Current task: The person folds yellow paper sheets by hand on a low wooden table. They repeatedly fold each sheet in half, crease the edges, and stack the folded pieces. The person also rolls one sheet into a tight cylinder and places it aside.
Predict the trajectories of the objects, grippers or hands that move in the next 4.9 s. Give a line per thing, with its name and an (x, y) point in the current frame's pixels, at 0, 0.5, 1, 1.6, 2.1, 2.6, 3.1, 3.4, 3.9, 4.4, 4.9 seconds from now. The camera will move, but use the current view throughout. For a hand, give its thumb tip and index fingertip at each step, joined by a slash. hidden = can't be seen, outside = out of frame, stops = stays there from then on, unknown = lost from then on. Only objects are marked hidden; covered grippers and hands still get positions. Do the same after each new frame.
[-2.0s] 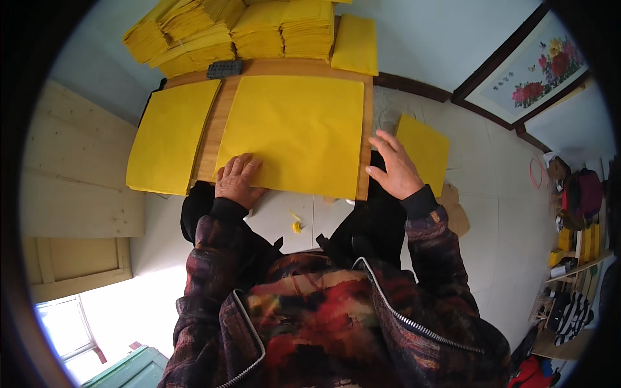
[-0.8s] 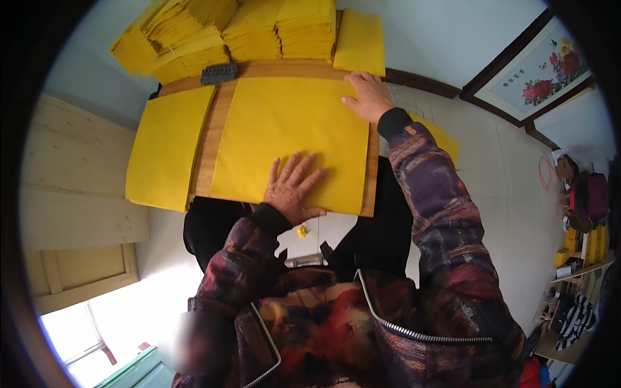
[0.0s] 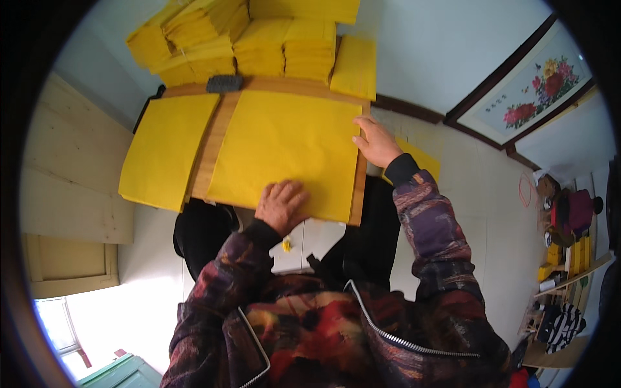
left hand: (305, 218)/(306, 194) (313, 220)/(312, 199) (308, 210)/(311, 187) (308, 197)/(313, 174) (313, 199)/(319, 172) (312, 200)/(314, 176) (263, 194)/(261, 177) (259, 193)/(259, 177) (283, 206)/(285, 179) (325, 219)/(324, 198) (326, 226)/(329, 196)
right hand: (355, 138)/(357, 120) (312, 109)/(316, 100) (316, 107)/(317, 99) (315, 103)/(317, 90) (303, 149)/(293, 136) (328, 165)/(326, 150) (335, 178)/(334, 165) (342, 180)/(343, 164) (353, 206)/(356, 169) (352, 213)/(346, 163) (344, 155)/(344, 139)

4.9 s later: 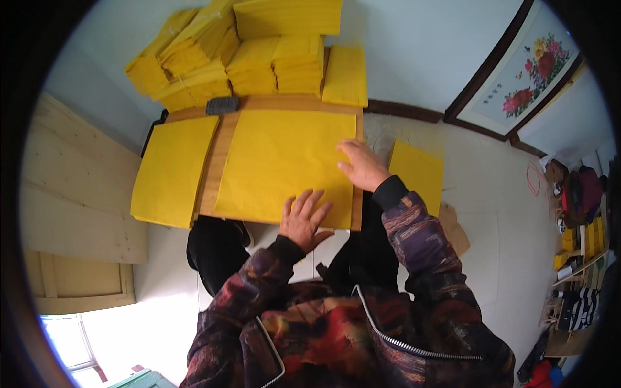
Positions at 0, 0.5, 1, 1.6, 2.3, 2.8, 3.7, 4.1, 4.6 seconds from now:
left hand: (329, 234)/(329, 204) (308, 233)/(303, 211) (308, 228)/(305, 205) (309, 228)/(305, 205) (310, 233)/(306, 208) (320, 232)/(312, 207) (300, 226)/(292, 203) (254, 217)/(239, 200) (242, 212)/(231, 199)
right hand: (341, 164)/(340, 148) (334, 186)/(323, 152) (352, 225)/(337, 170) (354, 227)/(333, 174) (356, 231)/(337, 174) (356, 232)/(337, 175) (354, 228)/(338, 171) (358, 225)/(340, 169) (362, 221)/(331, 171)

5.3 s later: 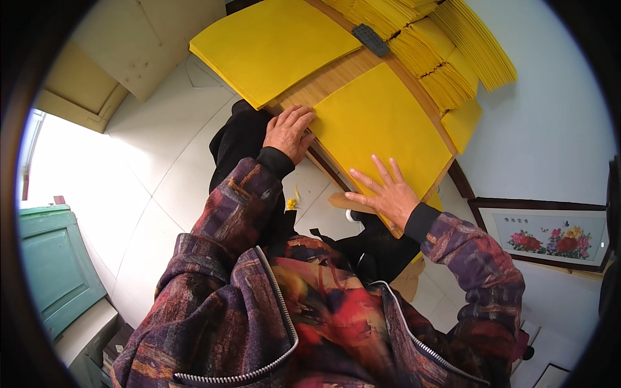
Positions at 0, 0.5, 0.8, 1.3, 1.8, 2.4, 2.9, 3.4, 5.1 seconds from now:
left hand: (307, 136)/(313, 116) (289, 123)/(292, 114) (329, 175)/(339, 154) (332, 181)/(338, 149) (328, 172)/(310, 118) (329, 170)/(310, 118) unknown
right hand: (381, 205)/(348, 194) (378, 207)/(345, 200) (372, 208)/(344, 198) (372, 210)/(345, 200) (374, 213)/(343, 197) (364, 207)/(339, 199) (364, 208)/(341, 199) (364, 209)/(341, 198) (389, 229)/(414, 179)

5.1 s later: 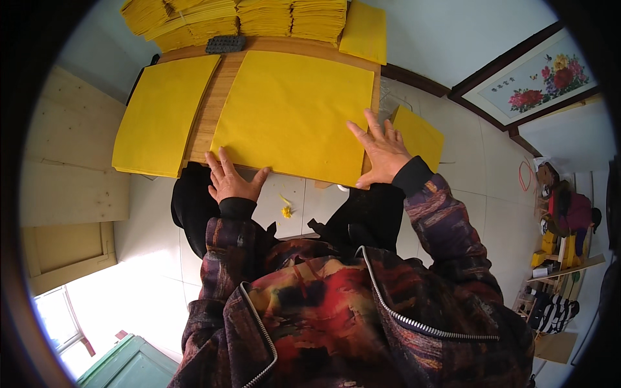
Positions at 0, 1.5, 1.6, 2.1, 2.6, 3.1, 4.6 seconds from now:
left hand: (266, 171)/(219, 148) (267, 175)/(219, 152) (269, 175)/(220, 151) (268, 176)/(219, 152) (275, 137)/(239, 84) (359, 108)/(372, 65) (350, 116)/(372, 82)
right hand: (362, 185)/(350, 123) (361, 187)/(351, 124) (364, 186)/(352, 123) (361, 186)/(350, 123) (349, 192)/(342, 128) (348, 195)/(340, 131) (346, 197)/(339, 132)

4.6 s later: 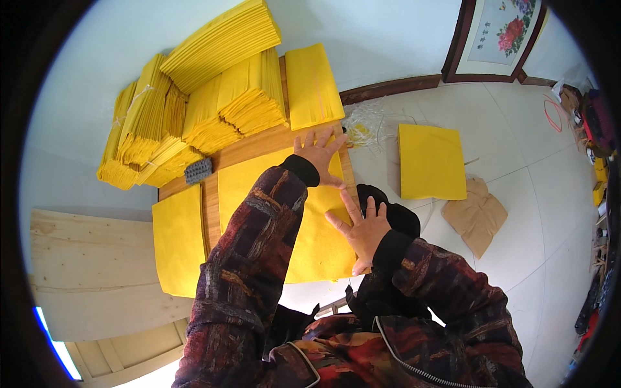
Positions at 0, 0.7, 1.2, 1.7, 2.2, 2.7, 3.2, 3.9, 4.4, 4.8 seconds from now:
left hand: (338, 188)/(344, 137) (257, 276)/(242, 250) (262, 275)/(253, 256) (254, 276)/(253, 267) (248, 268)/(249, 261) (308, 269)/(290, 247) (307, 260)/(290, 248) (296, 264)/(284, 254) (301, 270)/(285, 261) (301, 274)/(284, 265)
right hand: (360, 273)/(330, 215) (358, 263)/(335, 216) (337, 267)/(325, 252) (338, 265)/(331, 255) (339, 252)/(337, 246) (336, 243)/(339, 239) (323, 245)/(322, 237) (304, 263)/(311, 250) (326, 180)/(332, 176) (319, 169)/(322, 166)

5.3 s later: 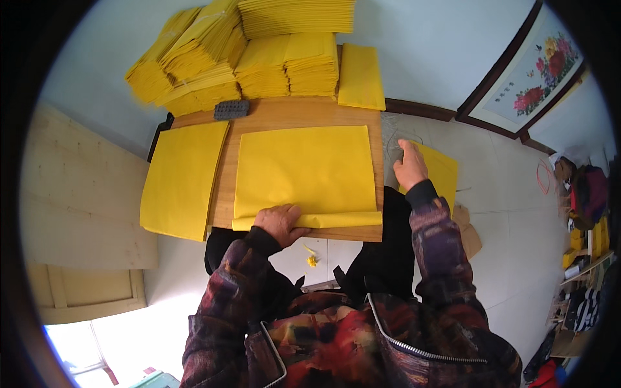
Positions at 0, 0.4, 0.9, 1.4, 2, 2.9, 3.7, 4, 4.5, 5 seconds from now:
large yellow paper sheet: (307, 178) (305, 176) (305, 185) (308, 188) (303, 196) (295, 211) (286, 235) (287, 233) (288, 246) (287, 241)
left hand: (306, 231)/(294, 218) (310, 225)/(300, 213) (301, 234)/(294, 221) (304, 232)/(294, 216) (298, 236)/(295, 220) (297, 230)/(294, 216) (282, 244)/(282, 224) (282, 250)/(282, 230) (285, 257)/(288, 236) (287, 263)/(289, 240)
right hand: (396, 155)/(398, 144) (312, 227)/(314, 209) (314, 235)/(323, 220) (313, 234)/(319, 216) (323, 233)/(322, 216) (325, 236)/(327, 217) (323, 259)/(321, 235) (333, 249)/(326, 219) (323, 274)/(315, 249) (321, 278)/(319, 257)

